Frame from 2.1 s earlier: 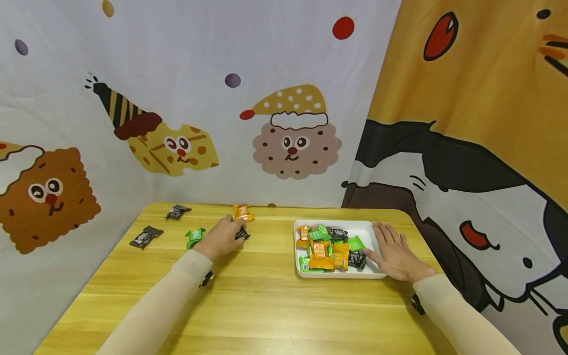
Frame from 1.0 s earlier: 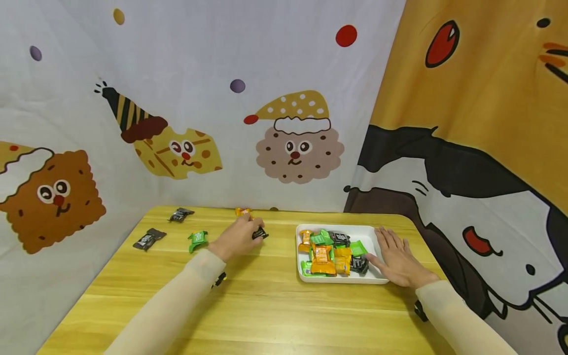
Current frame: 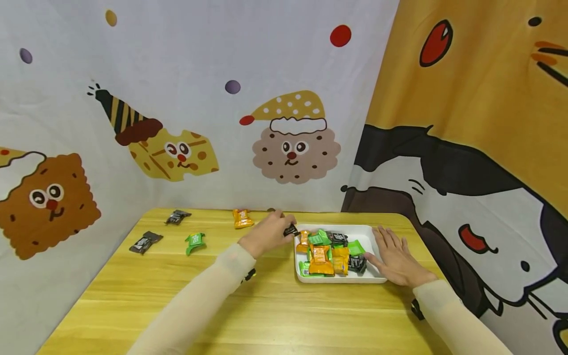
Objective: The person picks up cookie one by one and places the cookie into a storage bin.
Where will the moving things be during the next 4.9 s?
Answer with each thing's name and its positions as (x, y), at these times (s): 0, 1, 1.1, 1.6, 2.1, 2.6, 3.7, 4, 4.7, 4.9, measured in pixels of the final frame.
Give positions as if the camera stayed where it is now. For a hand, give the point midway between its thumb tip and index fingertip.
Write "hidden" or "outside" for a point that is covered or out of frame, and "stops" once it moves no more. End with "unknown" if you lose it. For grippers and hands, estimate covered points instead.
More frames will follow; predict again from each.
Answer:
black wrapped cookie: (290, 231) (335, 234) (340, 235) (355, 238) stops
left hand: (297, 231) (340, 235) (344, 236) (360, 238) (347, 237) (317, 232) (261, 225) (256, 224) (252, 221) (250, 221)

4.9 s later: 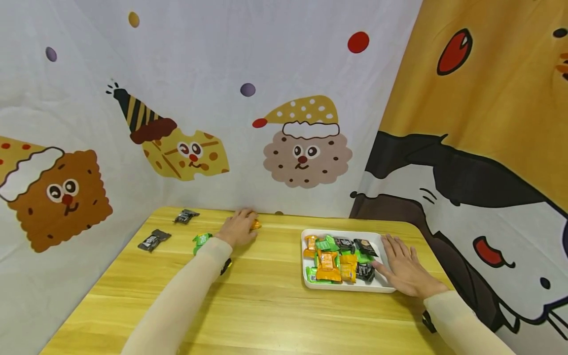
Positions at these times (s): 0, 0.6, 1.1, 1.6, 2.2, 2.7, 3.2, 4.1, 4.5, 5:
orange wrapped cookie: (256, 225) (255, 228) (255, 229) (255, 231) (255, 231) (257, 232) (264, 231) (289, 228) (302, 232) (327, 243)
left hand: (258, 224) (255, 229) (255, 231) (255, 231) (256, 232) (258, 232) (266, 232) (291, 229) (306, 233) (330, 243)

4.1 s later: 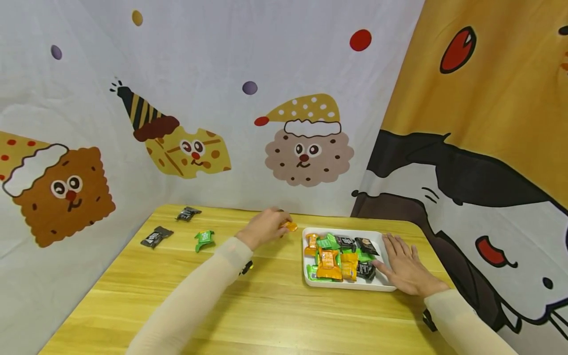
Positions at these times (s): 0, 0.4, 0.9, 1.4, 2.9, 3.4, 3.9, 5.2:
orange wrapped cookie: (290, 226) (304, 230) (328, 241) (350, 255) (374, 274) (369, 271) stops
left hand: (292, 228) (307, 231) (331, 241) (355, 254) (378, 270) (366, 265) (342, 257) (273, 244)

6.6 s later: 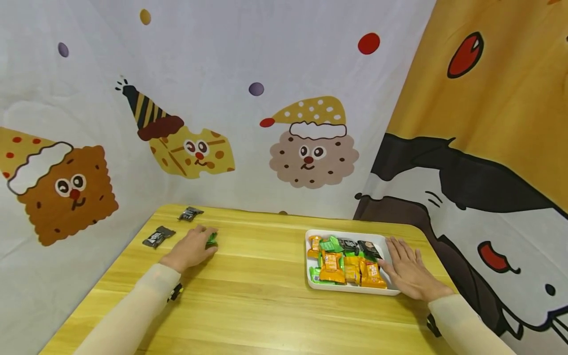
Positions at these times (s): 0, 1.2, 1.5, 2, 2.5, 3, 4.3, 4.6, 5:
green wrapped cookie: (211, 240) (209, 240) (210, 240) (213, 239) (223, 236) (230, 236) (278, 243) (294, 244) (311, 251)
left hand: (217, 241) (214, 242) (215, 241) (219, 240) (229, 237) (237, 237) (285, 244) (300, 246) (318, 255)

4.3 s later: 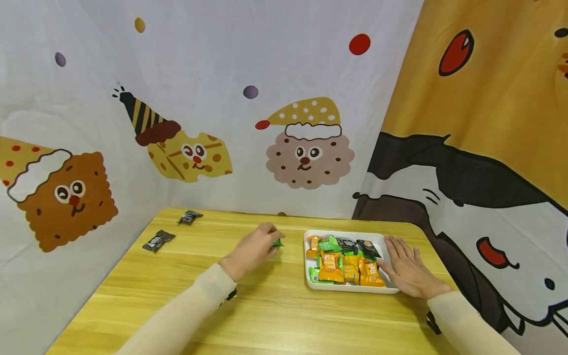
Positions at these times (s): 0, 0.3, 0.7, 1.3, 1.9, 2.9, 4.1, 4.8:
green wrapped cookie: (277, 244) (292, 245) (310, 252) (323, 260) (317, 262) stops
black wrapped cookie: (159, 241) (159, 241) (159, 241) (159, 241) (159, 241) (159, 241) (168, 237) (171, 239)
left hand: (283, 245) (298, 247) (317, 255) (329, 264) (320, 258) (232, 234) (176, 239) (170, 241)

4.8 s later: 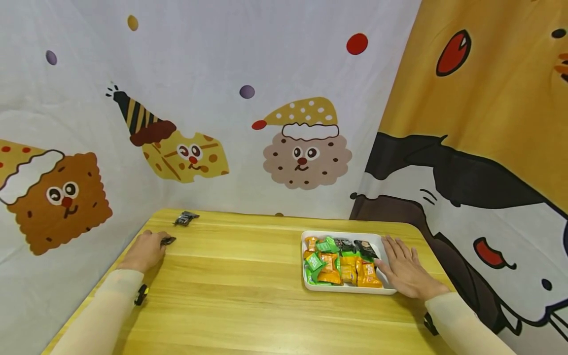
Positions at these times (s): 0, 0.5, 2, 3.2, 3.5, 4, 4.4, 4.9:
black wrapped cookie: (167, 241) (167, 242) (193, 238) (251, 240) (261, 241) (275, 239) (291, 237) (314, 238)
left hand: (165, 243) (166, 244) (196, 241) (253, 243) (264, 245) (279, 242) (294, 239) (316, 241)

